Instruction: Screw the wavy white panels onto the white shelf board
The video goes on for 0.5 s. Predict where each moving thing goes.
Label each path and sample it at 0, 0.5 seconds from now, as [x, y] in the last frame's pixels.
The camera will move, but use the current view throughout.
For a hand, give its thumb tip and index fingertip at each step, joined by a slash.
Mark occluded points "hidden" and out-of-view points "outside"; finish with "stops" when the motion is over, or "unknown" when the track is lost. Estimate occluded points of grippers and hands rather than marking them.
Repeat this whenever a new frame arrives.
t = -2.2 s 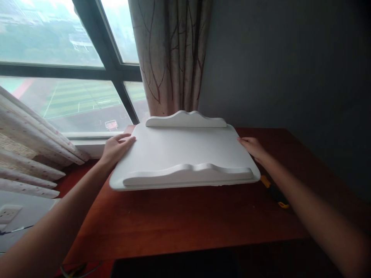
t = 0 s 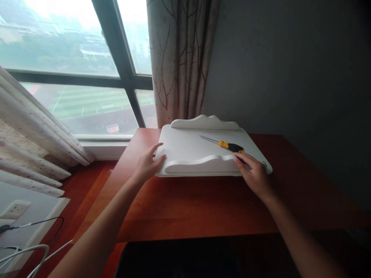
white shelf board with wavy panels: [209, 147] [236, 146]
left hand: [166, 155]/[163, 144] [195, 152]/[192, 142]
right hand: [235, 161]/[231, 155] [269, 155]/[263, 152]

